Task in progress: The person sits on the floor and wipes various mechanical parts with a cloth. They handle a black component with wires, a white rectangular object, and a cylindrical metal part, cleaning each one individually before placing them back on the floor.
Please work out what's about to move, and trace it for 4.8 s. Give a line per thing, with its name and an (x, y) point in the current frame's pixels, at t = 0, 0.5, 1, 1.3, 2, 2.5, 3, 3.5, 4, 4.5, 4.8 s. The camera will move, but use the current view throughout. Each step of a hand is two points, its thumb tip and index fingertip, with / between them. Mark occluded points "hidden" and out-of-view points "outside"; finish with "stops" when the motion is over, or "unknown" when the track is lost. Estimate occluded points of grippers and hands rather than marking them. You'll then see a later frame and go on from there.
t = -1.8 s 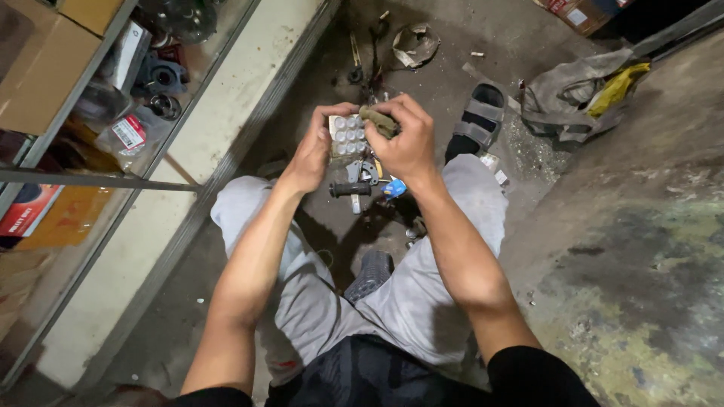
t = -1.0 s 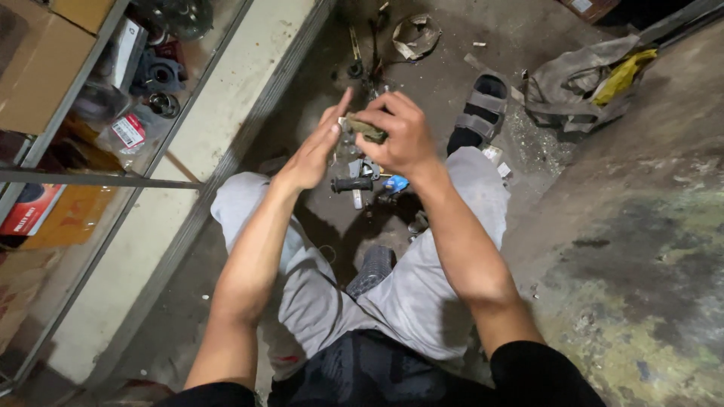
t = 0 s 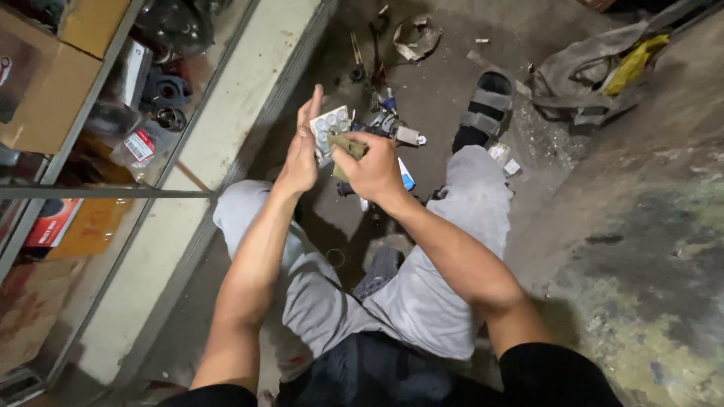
white LED module with wires: (330, 131) (316, 126) (332, 131) (336, 133) (345, 153) (338, 141) (338, 122) (342, 130) (337, 120) (334, 126) (344, 133)
olive green cloth: (347, 150) (340, 161) (359, 135) (360, 134) (362, 123) (377, 121) (387, 112) (356, 128) (369, 126) (401, 118) (366, 129)
left hand: (302, 130)/(317, 90) (271, 124)/(300, 84) (308, 134)/(326, 95) (308, 131)/(333, 101) (326, 144)/(352, 131) (339, 154)/(338, 128) (327, 125)/(330, 108) (312, 119)/(363, 113) (305, 106)/(340, 111) (332, 118)/(344, 107) (317, 112)/(358, 111)
right hand: (335, 148)/(339, 139) (334, 162)/(341, 152) (345, 136)/(356, 129) (349, 133)/(360, 127) (351, 123)/(359, 113) (364, 121)/(373, 111) (378, 103)/(381, 98) (346, 124)/(354, 114) (351, 135)/(366, 100) (385, 106)/(394, 85) (360, 131)/(359, 101)

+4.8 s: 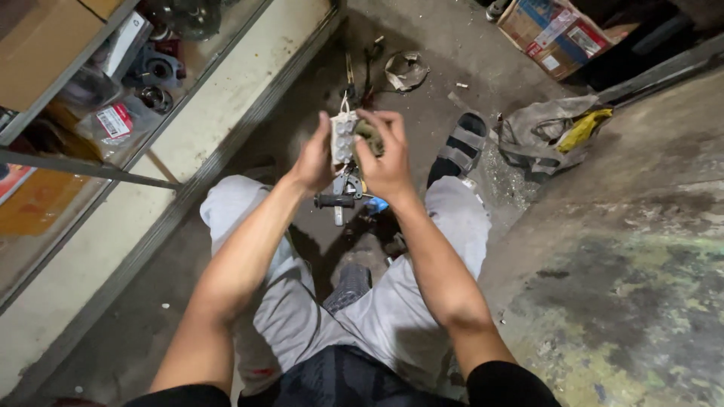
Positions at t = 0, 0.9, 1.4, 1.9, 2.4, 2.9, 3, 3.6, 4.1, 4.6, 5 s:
white LED module with wires: (343, 137) (343, 140) (336, 138) (348, 151) (336, 142) (340, 149) (332, 140) (302, 117) (324, 124) (322, 123) (313, 117)
olive green cloth: (369, 136) (368, 152) (368, 160) (376, 159) (381, 146) (372, 141) (361, 151) (348, 168) (358, 144) (349, 152) (344, 162)
left hand: (321, 112)/(359, 119) (355, 155)/(348, 120) (344, 148)/(335, 119) (353, 161)/(350, 130) (322, 157)/(332, 131) (328, 124)/(347, 129) (317, 118)/(339, 125) (284, 103)/(306, 110) (312, 114)/(321, 116) (312, 115)/(317, 116) (302, 112)/(289, 96)
right hand: (363, 137)/(367, 109) (362, 143)/(356, 134) (362, 145)/(358, 141) (375, 133)/(365, 132) (374, 129)/(367, 128) (359, 139)/(363, 126) (346, 150)/(348, 136) (339, 170)/(337, 157) (348, 143)/(353, 128) (342, 148)/(345, 135) (339, 158)/(341, 145)

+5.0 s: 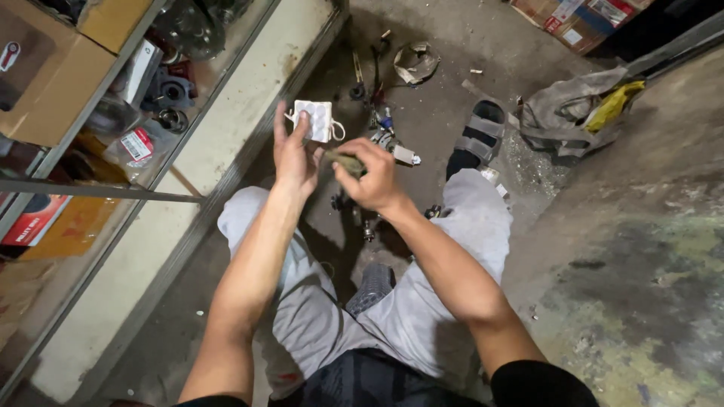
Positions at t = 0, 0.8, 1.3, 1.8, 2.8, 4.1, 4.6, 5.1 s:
white LED module with wires: (313, 120) (340, 140) (339, 148) (338, 144) (325, 136) hidden hidden hidden
olive green cloth: (346, 163) (377, 157) (373, 145) (373, 132) (358, 165) (425, 132) (437, 146) (486, 154)
left hand: (301, 116)/(288, 101) (334, 136)/(334, 118) (334, 141)/(339, 114) (327, 129)/(336, 115) (314, 129)/(313, 111) unknown
right hand: (341, 159)/(342, 146) (368, 135)/(363, 126) (359, 138)/(358, 128) (363, 126)/(368, 115) (343, 158)/(347, 146) (428, 104)/(422, 104) (440, 120)/(434, 117) (505, 122)/(481, 124)

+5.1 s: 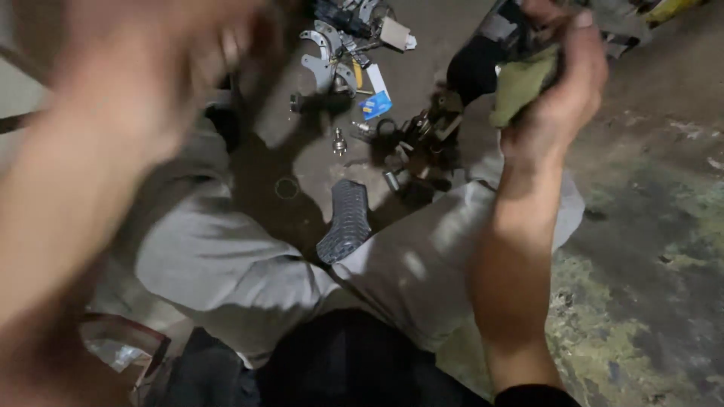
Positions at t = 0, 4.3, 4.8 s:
olive green cloth: (525, 86) (391, 79) (375, 64)
black handlebar grip: (320, 103) (378, 8) outside
right hand: (586, 28)/(537, 22) (403, 39)/(400, 48) (386, 16)/(381, 26)

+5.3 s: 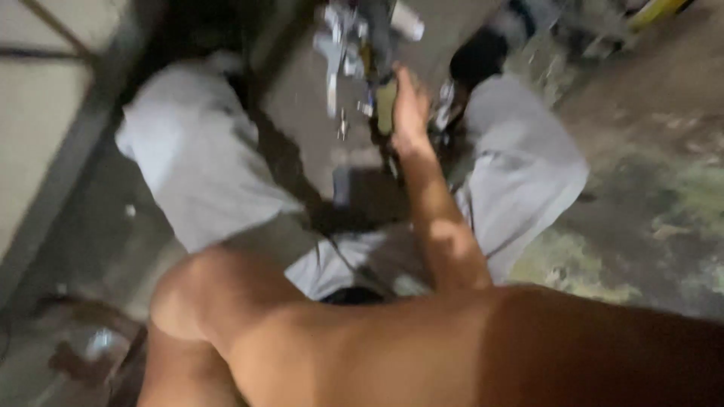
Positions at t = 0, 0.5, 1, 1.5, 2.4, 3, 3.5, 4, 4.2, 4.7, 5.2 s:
olive green cloth: (386, 105) (405, 79) (488, 50) (590, 14) outside outside outside outside outside outside (382, 2)
black handlebar grip: (379, 40) outside outside (347, 15) outside outside outside outside outside outside outside
right hand: (399, 68)/(391, 73) (432, 20)/(414, 18) (447, 3)/outside outside outside outside (368, 7)/outside outside (359, 34)/outside (362, 35)/outside (372, 29)/outside

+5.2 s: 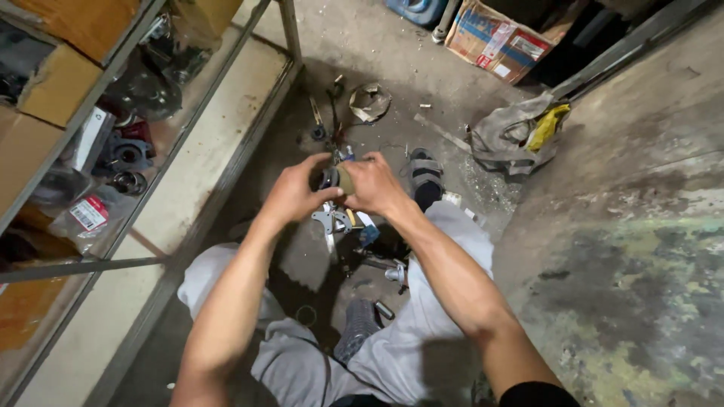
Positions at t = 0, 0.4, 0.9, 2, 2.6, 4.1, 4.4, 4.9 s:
olive green cloth: (345, 180) (342, 184) (344, 186) (345, 178) (347, 179) (348, 188) (348, 177) (405, 132)
black handlebar grip: (328, 179) (327, 180) (328, 185) (332, 179) (329, 181) (322, 192) (325, 180) (312, 161)
left hand: (337, 187)/(325, 160) (343, 185)/(327, 170) (336, 204)/(332, 169) (344, 194)/(337, 166) (319, 173)/(307, 192) (327, 204)/(300, 187) (315, 178)/(307, 192) (288, 170)/(297, 197)
right hand: (343, 196)/(339, 166) (346, 200)/(342, 173) (338, 202)/(342, 176) (346, 194)/(343, 169) (350, 189)/(342, 168) (346, 206)/(345, 184) (341, 189)/(347, 165) (405, 121)/(402, 122)

